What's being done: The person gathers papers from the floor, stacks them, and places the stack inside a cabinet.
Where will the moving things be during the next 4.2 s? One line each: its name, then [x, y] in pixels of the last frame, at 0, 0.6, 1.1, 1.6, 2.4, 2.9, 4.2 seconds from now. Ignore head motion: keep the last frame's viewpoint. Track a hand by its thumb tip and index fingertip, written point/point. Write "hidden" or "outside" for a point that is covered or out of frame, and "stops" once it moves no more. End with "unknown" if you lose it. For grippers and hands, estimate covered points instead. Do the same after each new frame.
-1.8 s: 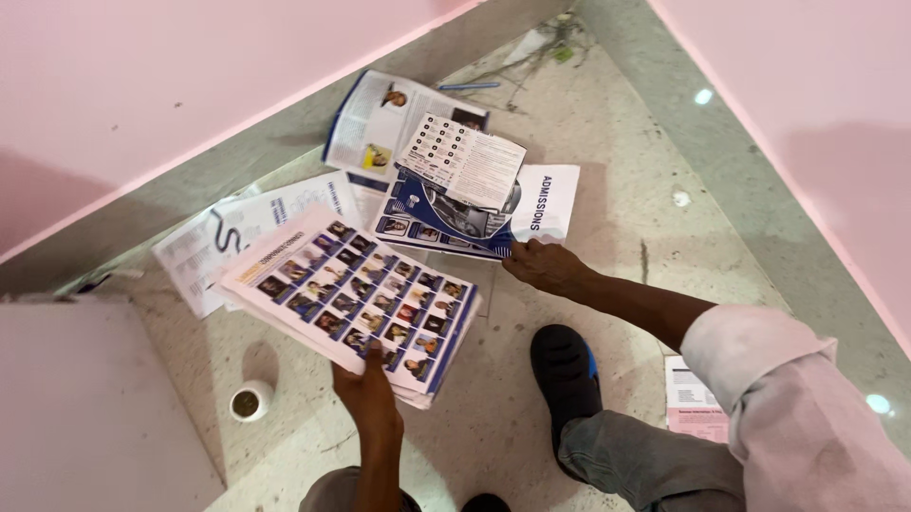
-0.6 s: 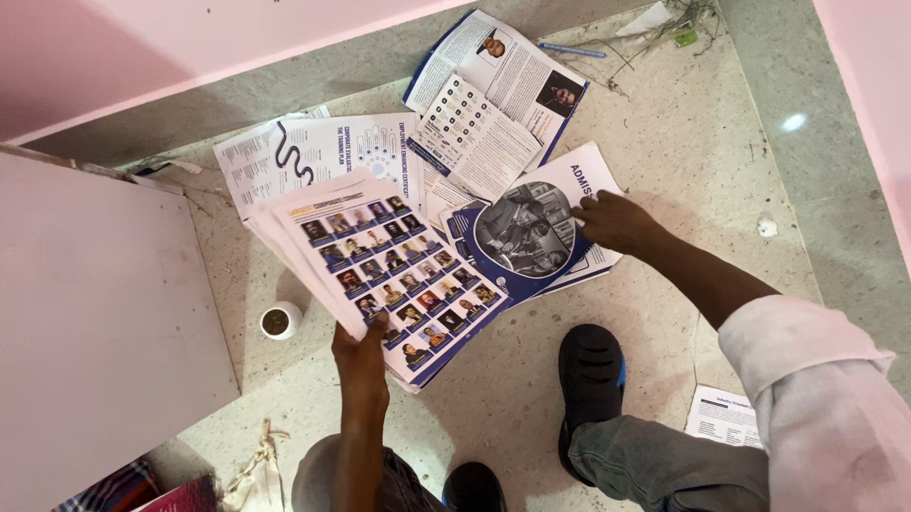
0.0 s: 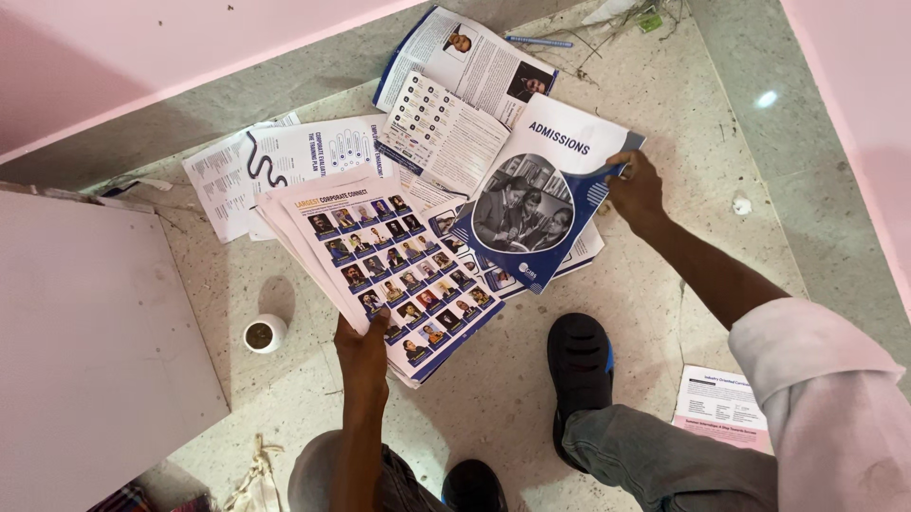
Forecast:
stack of brochures: [387, 273] [399, 277] [403, 280] [401, 280] [459, 268] [457, 267] [431, 294]
blue and white Admissions brochure: [544, 192] [575, 225] [545, 237] [501, 241] [484, 249] [469, 258] [438, 291]
sheet with portrait grid and fee table: [572, 253] [572, 253] [572, 253] [572, 253] [572, 253] [572, 253] [526, 227]
left hand: [385, 313]/[374, 294] [394, 318]/[385, 298] [397, 319]/[389, 299] [405, 310]/[399, 295] [441, 310]/[434, 295] [436, 307]/[428, 288] [428, 324]/[419, 301]
right hand: [608, 179]/[611, 164] [623, 186]/[624, 180] [591, 215]/[584, 199] [526, 205]/[499, 198] [528, 203]/[522, 190] [508, 225]/[508, 197] [602, 244]/[611, 226]

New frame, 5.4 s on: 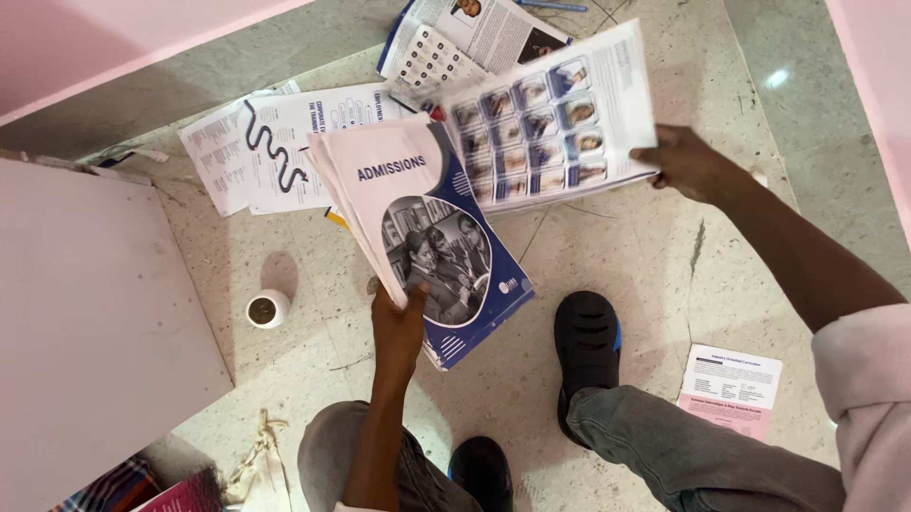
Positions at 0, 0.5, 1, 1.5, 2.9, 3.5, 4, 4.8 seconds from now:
stack of brochures: [420, 245] [384, 252] [371, 248] [391, 246] [389, 274] [403, 271] stops
blue and white Admissions brochure: [427, 242] [392, 246] [304, 222] [471, 322] hidden hidden hidden hidden
sheet with portrait grid and fee table: [545, 125] [430, 140] [392, 240] [381, 228] [373, 251] [382, 246] [387, 257] [393, 252]
folded PGDM leaflet: [434, 68] [434, 68] [434, 68] [434, 68] [434, 68] [396, 99] [391, 104] [403, 95]
left hand: [424, 286]/[415, 270] [395, 289]/[383, 269] [382, 285]/[375, 265] [407, 290]/[396, 271] [388, 305]/[385, 293] [401, 302]/[398, 291] stops
right hand: [631, 155]/[624, 143] [543, 171]/[526, 161] [527, 253]/[485, 257] [517, 253]/[503, 220] [499, 168]/[506, 161] [504, 141]/[507, 140] [495, 165]/[494, 157] [501, 190]/[495, 170]

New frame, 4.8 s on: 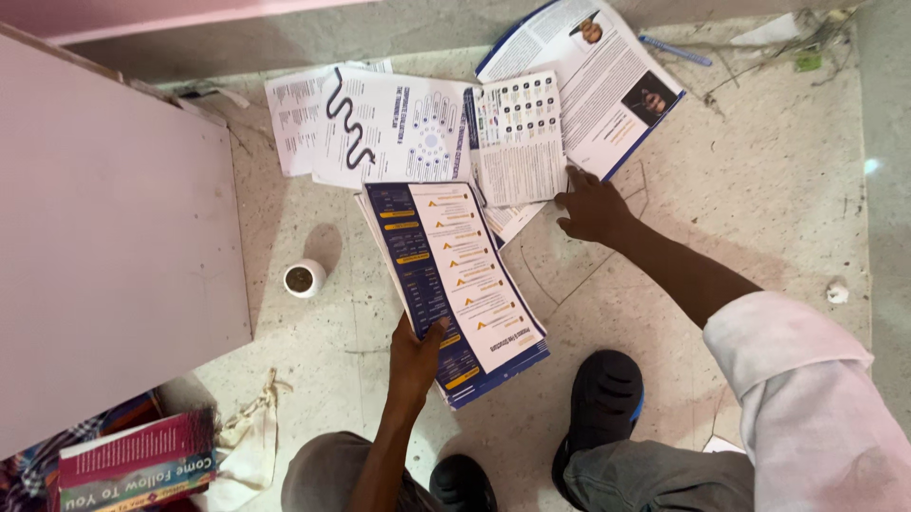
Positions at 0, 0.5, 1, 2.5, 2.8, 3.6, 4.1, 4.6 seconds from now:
stack of brochures: [450, 292] [451, 288] [467, 281] [546, 286] [606, 257] [481, 212] [419, 255] [476, 270]
sheet with portrait grid and fee table: [454, 286] [455, 284] [471, 278] hidden hidden hidden hidden hidden
folded PGDM leaflet: [518, 139] [519, 129] [523, 205] [560, 312] [622, 282] [514, 213] [444, 245] [486, 252]
left hand: [444, 320]/[441, 306] [444, 315]/[442, 300] [458, 309]/[457, 297] [509, 323]/[521, 307] [556, 318]/[552, 287] [463, 276]/[459, 253] [422, 299]/[421, 287] [455, 292]/[454, 287]
right hand: [563, 225]/[562, 203] [574, 216]/[584, 164] [586, 224]/[590, 216] [621, 261]/[636, 248] [677, 226]/[687, 217] [572, 184]/[559, 134] [493, 213]/[474, 188] [598, 188]/[604, 161]

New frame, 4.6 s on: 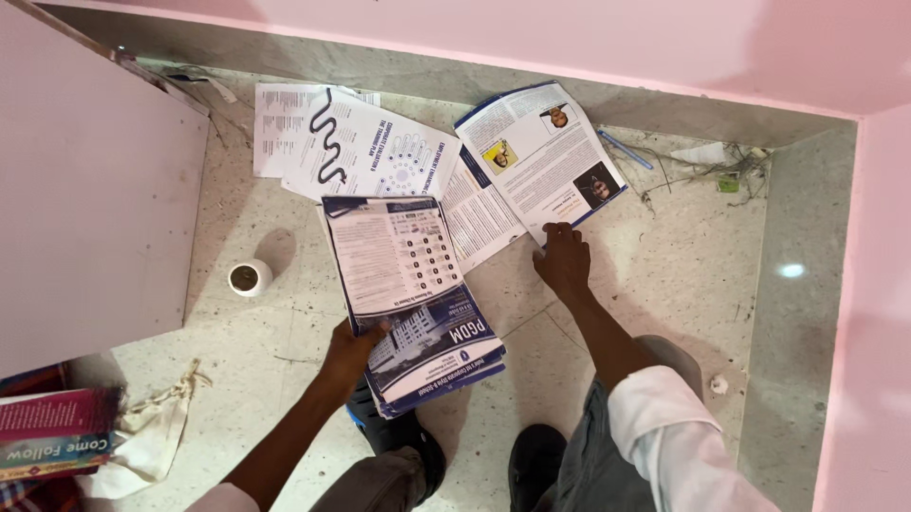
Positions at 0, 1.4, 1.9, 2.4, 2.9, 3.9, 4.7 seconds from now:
stack of brochures: [410, 306] [413, 264] [432, 276] [415, 295] [405, 296] [395, 279] [401, 299]
text sheet with three portraits: [541, 159] [405, 248] [430, 266] [409, 287] [402, 287] [393, 271] [396, 291]
yellow and navy Business Analytics sheet: [477, 213] [477, 213] [477, 213] [477, 213] [477, 213] [463, 203] [452, 213]
left hand: [385, 323]/[386, 317] [399, 286]/[399, 276] [394, 306]/[396, 294] [381, 318]/[380, 306] [378, 315]/[377, 304] [369, 300]/[367, 289] [376, 319]/[373, 305]
right hand: [538, 253]/[547, 231] [424, 336]/[415, 327] [466, 259]/[480, 246] [449, 278]/[457, 276] [492, 257]/[489, 261] [473, 246]/[484, 245] [469, 242]/[473, 241]

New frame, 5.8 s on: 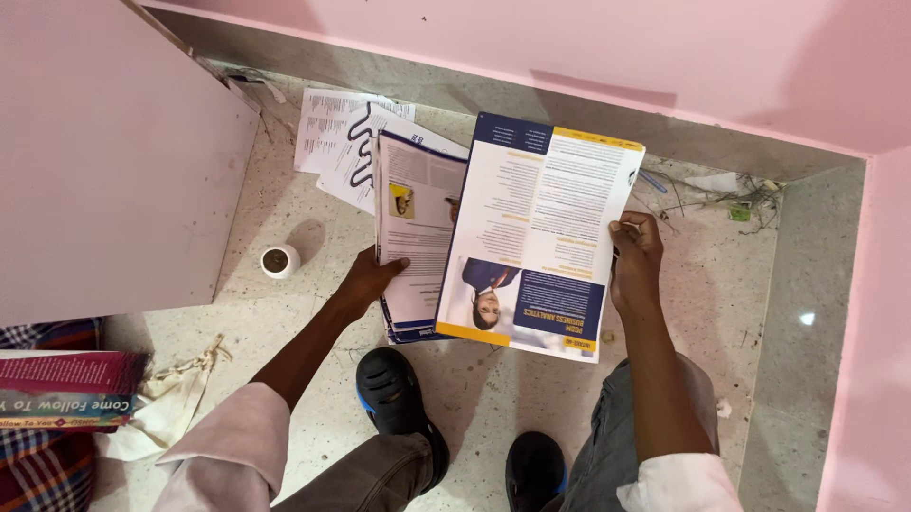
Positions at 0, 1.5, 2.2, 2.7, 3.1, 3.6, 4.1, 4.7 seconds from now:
stack of brochures: [417, 239] [446, 248] [425, 238] [360, 160] [373, 174] [326, 225] [336, 255] [342, 250]
yellow and navy Business Analytics sheet: [538, 238] [463, 281] [332, 271] [166, 82] [230, 68] [222, 112] [212, 146] [204, 144]
white sheet with winding road graphic: [370, 154] [370, 154] [370, 154] [381, 155] [387, 156] [391, 157] [385, 162] [377, 164]
left hand: [406, 262]/[405, 254] [421, 283]/[420, 266] [395, 265]/[387, 251] [337, 205]/[342, 194] [341, 200]/[345, 193] [307, 236]/[305, 232] [312, 259]/[315, 253] [322, 254]/[320, 245]
right hand: [611, 225]/[613, 220] [487, 230]/[466, 233] [467, 210]/[466, 189] [409, 141]/[413, 94] [423, 151]/[426, 129] [456, 166]/[457, 155] [443, 169]/[459, 144] [436, 168]/[448, 162]

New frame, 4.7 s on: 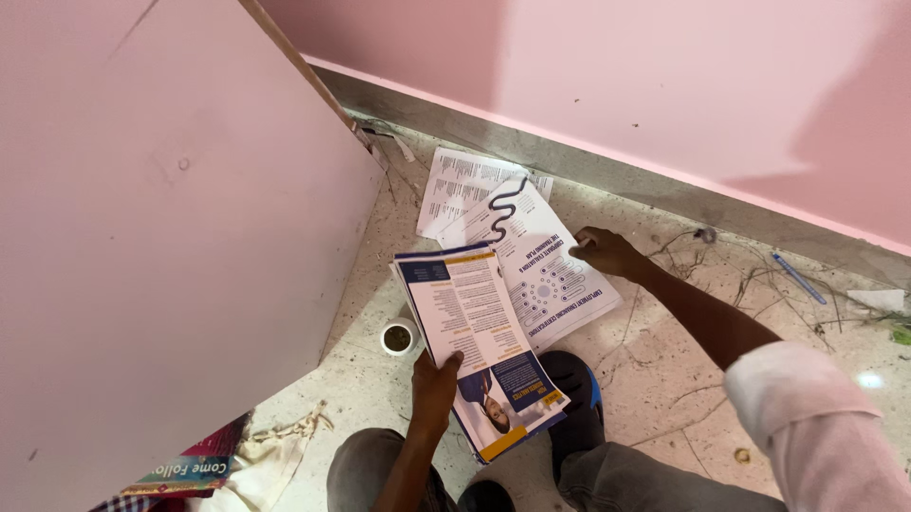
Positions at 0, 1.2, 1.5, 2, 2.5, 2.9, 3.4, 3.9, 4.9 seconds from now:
stack of brochures: [478, 350] [451, 342] [461, 329] [455, 352] [443, 354] [440, 358] [439, 346] [441, 345] [425, 344]
yellow and navy Business Analytics sheet: [481, 350] [406, 325] [496, 438] hidden hidden hidden hidden hidden hidden
white sheet with winding road graphic: [530, 263] [505, 273] [476, 305] [460, 335] [449, 339] [447, 347] [446, 335] [449, 335] [472, 402]
printed list sheet with purple back: [461, 186] [461, 186] [461, 186] [461, 186] [461, 186] [481, 206] [465, 192] [489, 188] [406, 317]
left hand: [459, 354]/[451, 338] [438, 343]/[435, 327] [435, 352]/[433, 335] [436, 362]/[434, 346] [429, 366]/[428, 353] [425, 370]/[424, 358] [430, 358]/[427, 347] [435, 361]/[433, 349] [429, 355]/[425, 342]
right hand: [569, 253]/[577, 244] [572, 258]/[561, 256] [530, 284]/[521, 258] [515, 316]/[508, 287] [544, 266]/[532, 247] [535, 261]/[533, 254] [532, 232]/[535, 221] [572, 228]/[576, 215] [478, 378]/[462, 366]

